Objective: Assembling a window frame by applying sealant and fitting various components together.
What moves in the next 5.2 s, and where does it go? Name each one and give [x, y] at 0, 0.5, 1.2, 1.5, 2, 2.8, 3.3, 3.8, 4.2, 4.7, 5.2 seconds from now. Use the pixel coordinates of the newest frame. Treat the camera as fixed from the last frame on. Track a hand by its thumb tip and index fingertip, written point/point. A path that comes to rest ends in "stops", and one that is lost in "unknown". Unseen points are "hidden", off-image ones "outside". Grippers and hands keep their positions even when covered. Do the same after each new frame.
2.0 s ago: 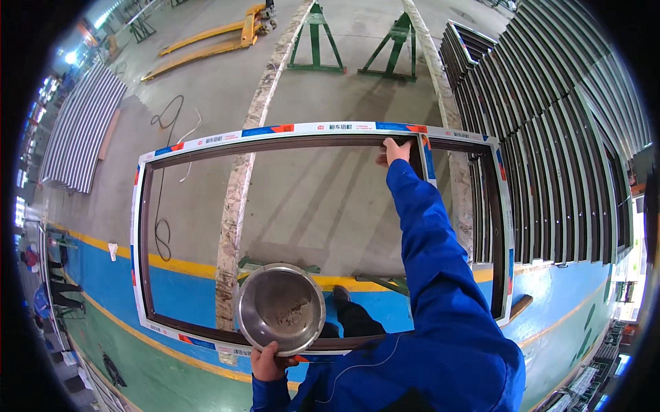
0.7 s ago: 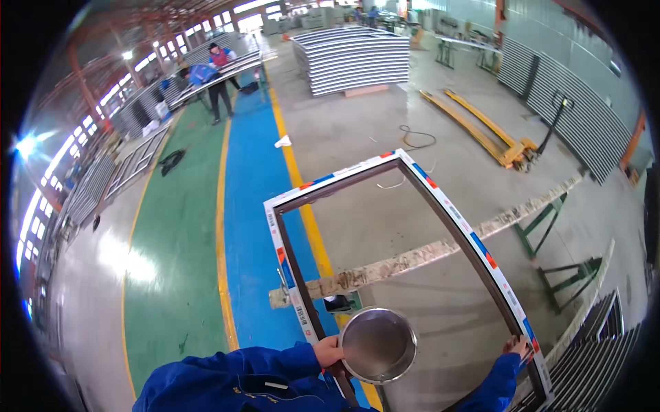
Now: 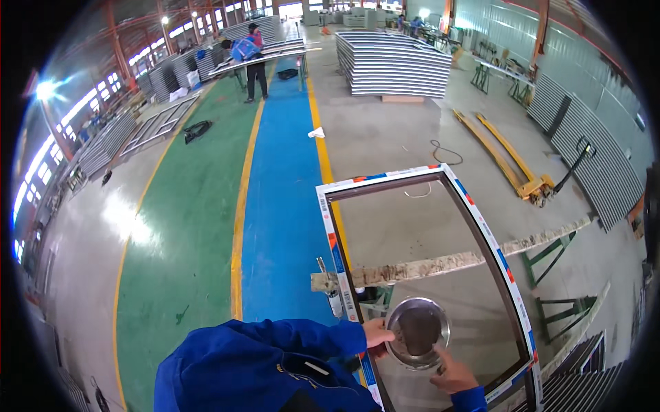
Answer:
stainless steel bowl: [417, 333] [399, 339] [410, 378] [410, 379] [415, 382] [415, 383] [412, 384] [408, 382] [410, 390] [407, 386] [405, 377]
left hand: [394, 337]/[397, 337] [371, 341]/[377, 337] [385, 371]/[385, 371] [388, 376]/[389, 374] [396, 380]/[392, 381] [396, 384]/[391, 382] [392, 385]/[387, 384] [386, 382]/[384, 382] [382, 390]/[384, 386] [378, 384]/[381, 380] [377, 377]/[379, 374]
right hand: [435, 378]/[440, 347] [398, 388]/[408, 355] outside outside outside outside unknown

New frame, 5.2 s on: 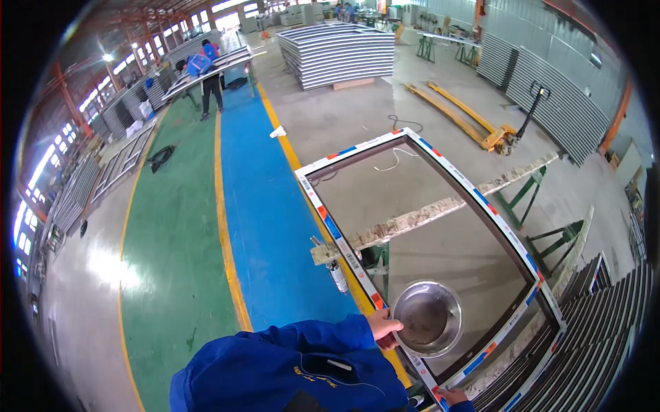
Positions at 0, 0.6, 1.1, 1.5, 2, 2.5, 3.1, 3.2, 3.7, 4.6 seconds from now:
stainless steel bowl: [426, 318] [422, 310] [422, 309] [416, 307] [423, 305] [423, 312] [432, 309] [437, 307] stops
left hand: [401, 326]/[401, 324] [398, 319]/[397, 318] [398, 316]/[398, 315] [394, 314]/[394, 313] [397, 312]/[401, 307] [399, 316]/[407, 304] [410, 315]/[418, 298] [414, 313]/[421, 295] [420, 313]/[427, 298] [417, 314]/[423, 302]
right hand: [439, 390]/[441, 390] [447, 384]/[448, 391] [444, 391]/[447, 392] [460, 383]/[469, 379] [426, 356]/[436, 318] [426, 363]/[432, 329] [436, 358]/[445, 324] [438, 358]/[449, 322] [444, 358]/[453, 324] [445, 356]/[454, 324]

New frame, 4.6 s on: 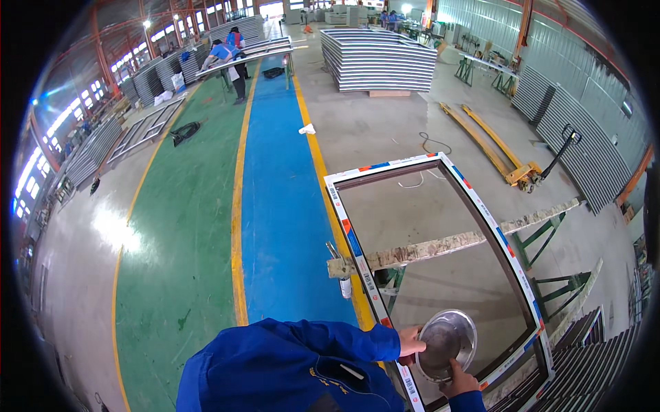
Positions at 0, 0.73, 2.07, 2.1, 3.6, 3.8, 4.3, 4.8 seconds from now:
stainless steel bowl: [447, 345] [454, 350] [446, 351] [445, 351] [458, 337] [454, 325] stops
left hand: [423, 346]/[431, 334] [434, 351]/[441, 338] [424, 347]/[431, 336] [424, 349]/[430, 339] [441, 337]/[439, 337] [439, 329]/[435, 329] [447, 326]/[442, 326] [443, 324]/[438, 325]
right hand: [440, 389]/[455, 360] [438, 393]/[456, 360] [435, 394]/[448, 365] [434, 395]/[447, 365] [511, 361]/[518, 362] [512, 347]/[519, 346] [517, 348]/[523, 338] [515, 346]/[524, 335]

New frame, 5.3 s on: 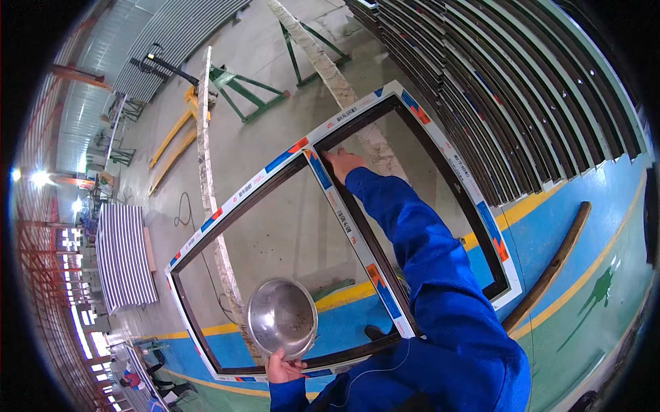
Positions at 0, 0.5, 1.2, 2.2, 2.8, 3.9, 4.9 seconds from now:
stainless steel bowl: [282, 319] [280, 317] [279, 317] [287, 317] [285, 325] [288, 327] [326, 326]
left hand: [279, 350]/[284, 343] [277, 348]/[283, 342] [278, 346]/[285, 341] [290, 345]/[294, 338] [289, 351]/[293, 345] [292, 351]/[299, 346] [317, 346]/[322, 335]
right hand: [336, 163]/[324, 149] [331, 164]/[319, 149] [329, 160]/[320, 150] [325, 132]/[320, 141] [322, 134]/[319, 137] [337, 154]/[330, 150] [400, 347]/[370, 315]

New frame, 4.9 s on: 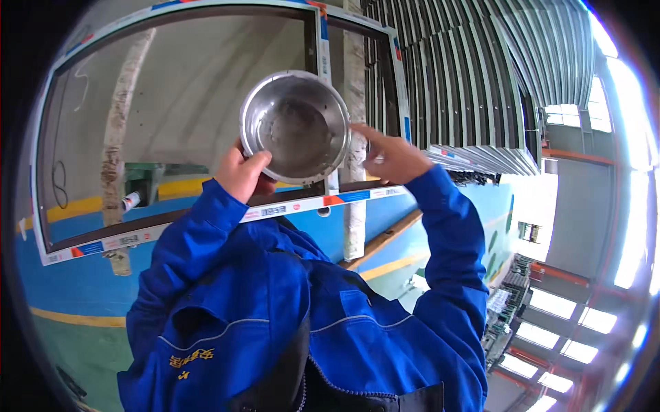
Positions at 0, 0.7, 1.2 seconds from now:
stainless steel bowl: [295, 127] [273, 129] [270, 133]
left hand: [267, 153]/[267, 147] [249, 152]/[247, 152] [248, 160]/[248, 160]
right hand: [371, 164]/[354, 126] [409, 199]/[402, 182] [408, 200]/[399, 186]

